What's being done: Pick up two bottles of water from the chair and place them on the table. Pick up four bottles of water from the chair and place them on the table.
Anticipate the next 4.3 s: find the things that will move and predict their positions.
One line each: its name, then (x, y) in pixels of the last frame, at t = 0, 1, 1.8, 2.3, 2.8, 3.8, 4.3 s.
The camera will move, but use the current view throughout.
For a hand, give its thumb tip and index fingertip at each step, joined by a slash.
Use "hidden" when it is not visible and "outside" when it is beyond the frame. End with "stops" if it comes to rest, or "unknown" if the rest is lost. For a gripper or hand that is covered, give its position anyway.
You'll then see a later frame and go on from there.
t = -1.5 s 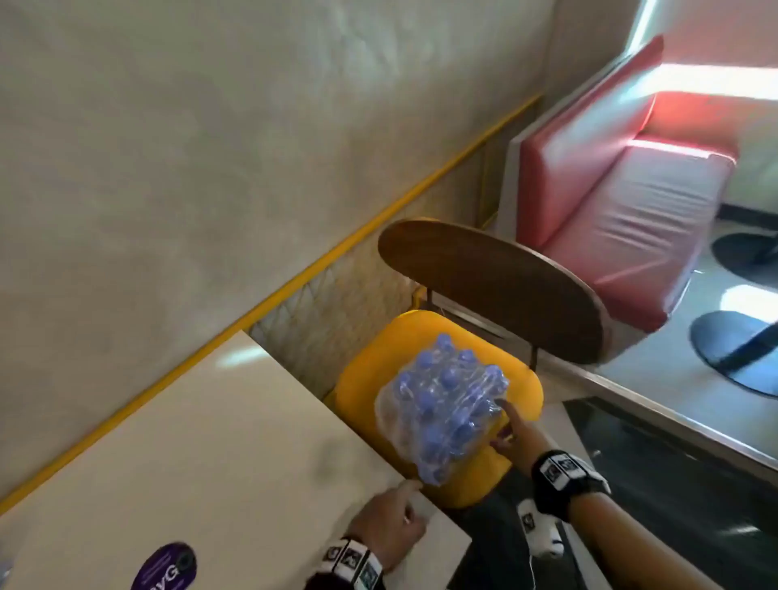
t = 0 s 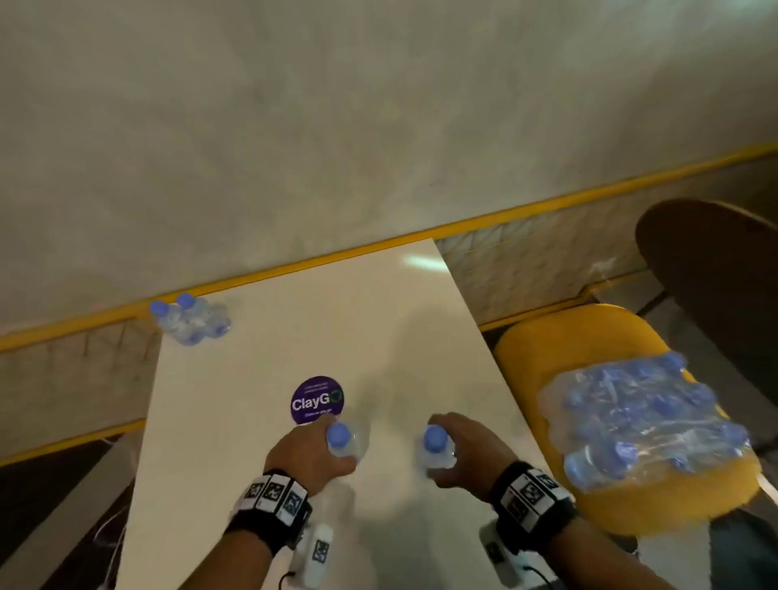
small water bottle with blue cap: (346, 440) (215, 433) stops
small water bottle with blue cap: (436, 446) (246, 424) stops
small water bottle with blue cap: hidden hidden hidden (610, 443) (607, 427) (603, 471) (332, 475)
small water bottle with blue cap: hidden hidden hidden (714, 443) (716, 440) (666, 484) (421, 470)
clear plastic bottle pack wrap: (642, 420) (642, 420) (642, 420) (609, 413) stops
left hand: (352, 464)/(332, 442) (214, 456)/(207, 449) (475, 498)/(464, 488) (654, 523)/(629, 444) (614, 465)/(625, 430) (607, 509)/(589, 454) (344, 501)/(325, 472)
right hand: (419, 474)/(422, 442) (234, 453)/(240, 427) (552, 509)/(552, 504) (690, 461)/(743, 448) (684, 437)/(732, 451) (645, 507)/(655, 463) (413, 502)/(411, 458)

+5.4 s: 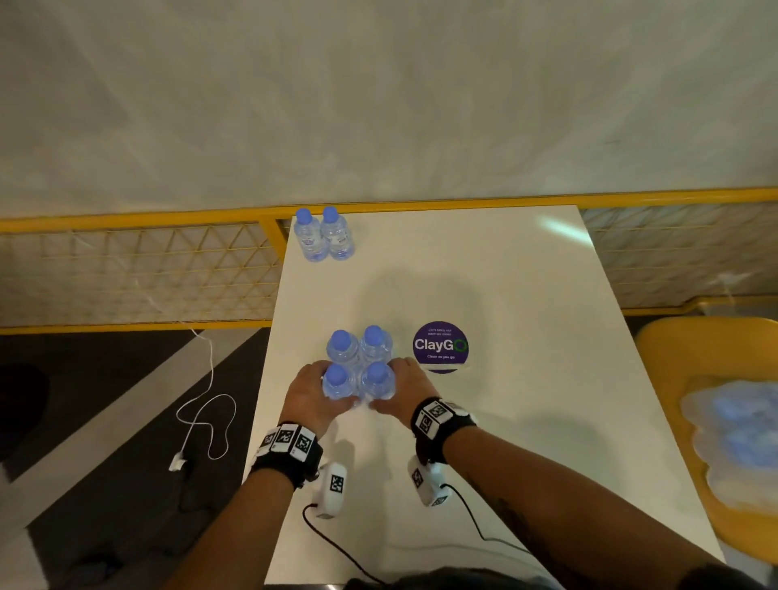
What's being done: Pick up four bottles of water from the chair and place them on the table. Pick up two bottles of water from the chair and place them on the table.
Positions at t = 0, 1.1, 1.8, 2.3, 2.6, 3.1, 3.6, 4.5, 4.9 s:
small water bottle with blue cap: (339, 381) hidden hidden (323, 378) stops
small water bottle with blue cap: hidden hidden outside (722, 454) (544, 373) (423, 338) (413, 349) (439, 356) (452, 360)
small water bottle with blue cap: hidden hidden outside outside (662, 433) (442, 390) (415, 388) stops
clear plastic bottle pack wrap: (735, 440) (776, 436) outside stops
left hand: (366, 402)/(345, 378) outside outside (736, 494)/(707, 448) (540, 398)/(521, 366) (423, 359)/(407, 333) (399, 367)/(403, 349) (457, 348)/(453, 325) (748, 542)/(731, 525)
right hand: (371, 408)/(384, 384) outside outside (766, 518)/outside (636, 455)/(660, 430) (435, 417)/(440, 382) (410, 409)/(415, 381) (460, 434)/(472, 389) (728, 529)/(742, 531)

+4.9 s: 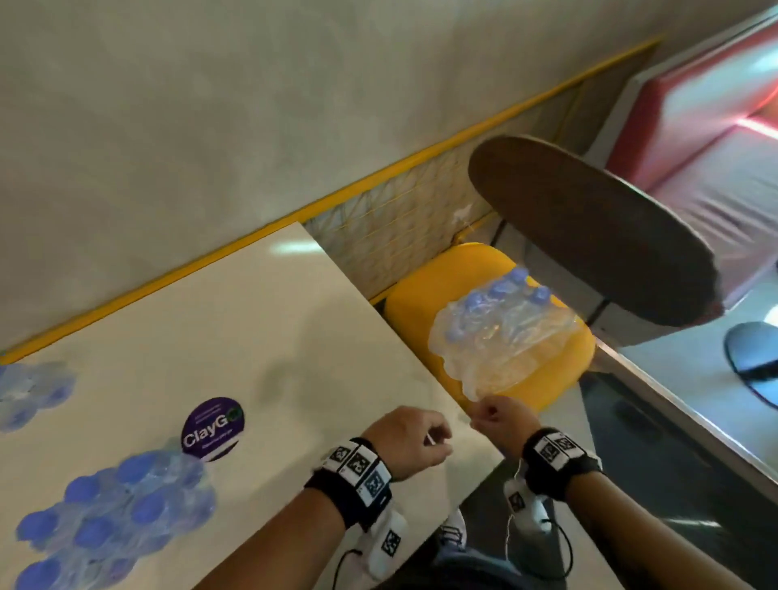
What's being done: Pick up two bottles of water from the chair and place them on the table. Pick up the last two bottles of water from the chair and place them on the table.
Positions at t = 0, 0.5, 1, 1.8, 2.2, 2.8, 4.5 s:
small water bottle with blue cap: hidden hidden (504, 302) (423, 375) (191, 425) (149, 455) hidden
small water bottle with blue cap: hidden (533, 307) (517, 320) (496, 399) (303, 455) (194, 488) hidden
clear plastic bottle pack wrap: (501, 335) (484, 327) (478, 320) (506, 332) (506, 332) (506, 332) (478, 307)
left hand: (452, 449)/(447, 440) (516, 340)/(516, 346) (485, 333)/(483, 348) (430, 403)/(407, 378) (231, 430)/(209, 415) (199, 456)/(177, 447) (508, 312)/(500, 320)
right hand: (472, 429)/(480, 425) (523, 337)/(532, 336) (511, 334)/(526, 324) (488, 424)/(493, 399) (300, 488)/(311, 456) (199, 515)/(198, 481) (499, 311)/(507, 282)

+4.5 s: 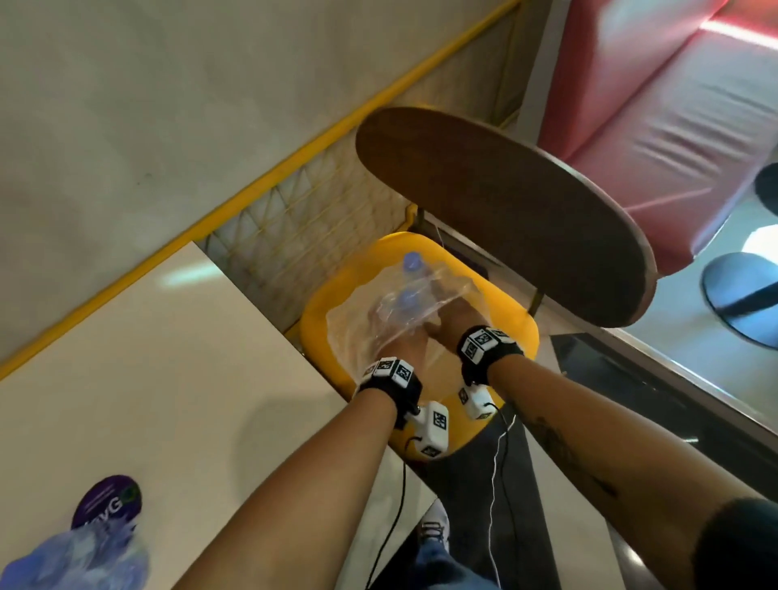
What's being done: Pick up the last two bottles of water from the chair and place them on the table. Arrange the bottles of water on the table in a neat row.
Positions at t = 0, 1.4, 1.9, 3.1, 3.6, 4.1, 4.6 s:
small water bottle with blue cap: (407, 304) (429, 396) (167, 495) (102, 512) (84, 519) stops
small water bottle with blue cap: (416, 274) (455, 363) (355, 488) (140, 541) (127, 551) stops
clear plastic bottle pack wrap: (399, 319) (424, 346) (424, 346) (424, 346) (424, 346) (424, 346) hidden
left hand: (421, 329)/(417, 336) (442, 429)/(433, 403) (184, 526)/(179, 468) (93, 527)/(88, 508) (35, 556)/(41, 523) outside outside
right hand: (420, 322)/(427, 284) (445, 395)/(445, 364) (327, 555)/(324, 491) (109, 587)/(105, 558) outside/(93, 563) outside outside

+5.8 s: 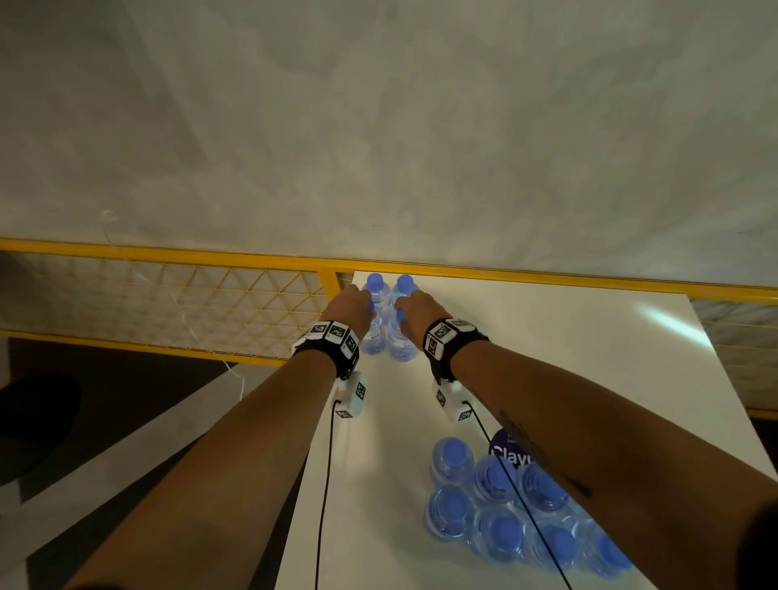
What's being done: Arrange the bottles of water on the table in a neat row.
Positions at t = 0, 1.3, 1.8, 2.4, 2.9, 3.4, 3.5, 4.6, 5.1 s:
small water bottle with blue cap: (452, 461) (448, 463) (460, 411) (456, 350) (442, 333) stops
small water bottle with blue cap: (372, 333) (361, 318) stops
small water bottle with blue cap: (450, 512) (458, 511) (417, 415) (450, 291) (436, 290) stops
small water bottle with blue cap: (496, 478) (496, 478) (496, 478) (496, 478) (496, 478) (496, 478) (496, 478) (500, 476) (491, 371)
small water bottle with blue cap: (500, 533) (500, 533) (500, 533) (500, 533) (500, 533) (500, 533) (500, 533) (490, 534) (493, 474)
left hand: (371, 309)/(365, 304) (465, 521)/(464, 499) (417, 396)/(408, 392) (454, 286)/(443, 280) (433, 289)/(436, 282) (427, 289)/(434, 269) (427, 286)/(431, 272) (486, 479)/(495, 471) (491, 352)/(496, 335)
right hand: (395, 305)/(396, 314) (458, 467)/(460, 468) (466, 404)/(463, 385) (457, 334)/(456, 325) (440, 315)/(440, 306) (443, 322)/(443, 309) (448, 331)/(451, 311) (519, 541)/(503, 490) (503, 467)/(499, 447)

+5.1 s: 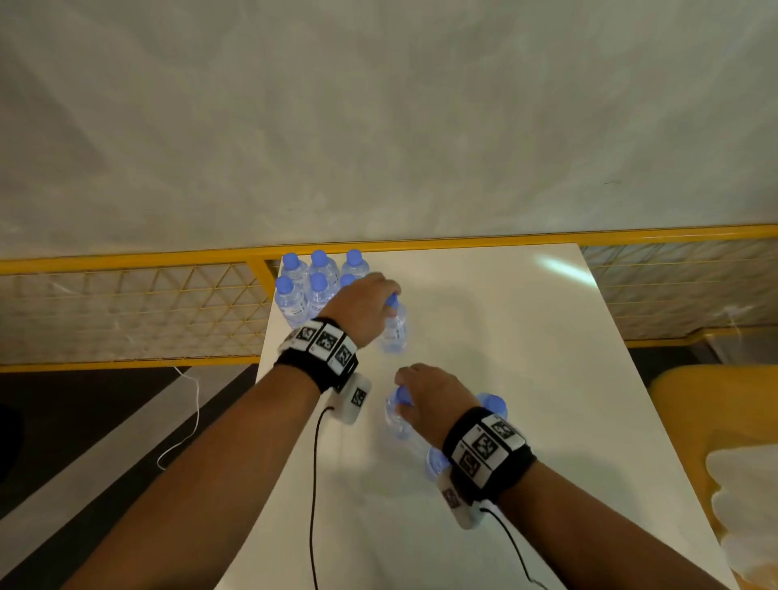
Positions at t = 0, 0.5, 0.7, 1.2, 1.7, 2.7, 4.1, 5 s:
small water bottle with blue cap: (393, 325) (390, 275) (387, 274) (384, 259) (383, 266) stops
small water bottle with blue cap: (400, 411) (401, 313) (398, 308) (383, 301) (385, 293) stops
small water bottle with blue cap: (444, 415) (444, 415) (444, 415) (444, 415) (444, 415) (433, 402) (415, 264) (417, 258)
small water bottle with blue cap: (439, 462) (439, 462) (439, 462) (439, 462) (439, 462) (442, 461) (414, 302) (427, 298)
left hand: (388, 307)/(394, 292) (379, 269)/(388, 257) (371, 272)/(386, 255) (373, 267)/(384, 254) (389, 302)/(395, 286) (429, 383)/(436, 371) (408, 265)/(416, 257) (429, 289)/(436, 280)
right hand: (401, 401)/(399, 386) (401, 302)/(405, 294) (396, 290)/(396, 289) (381, 283)/(381, 272) (403, 341)/(409, 313) (459, 465)/(448, 455) (415, 284)/(413, 278) (446, 344)/(444, 324)

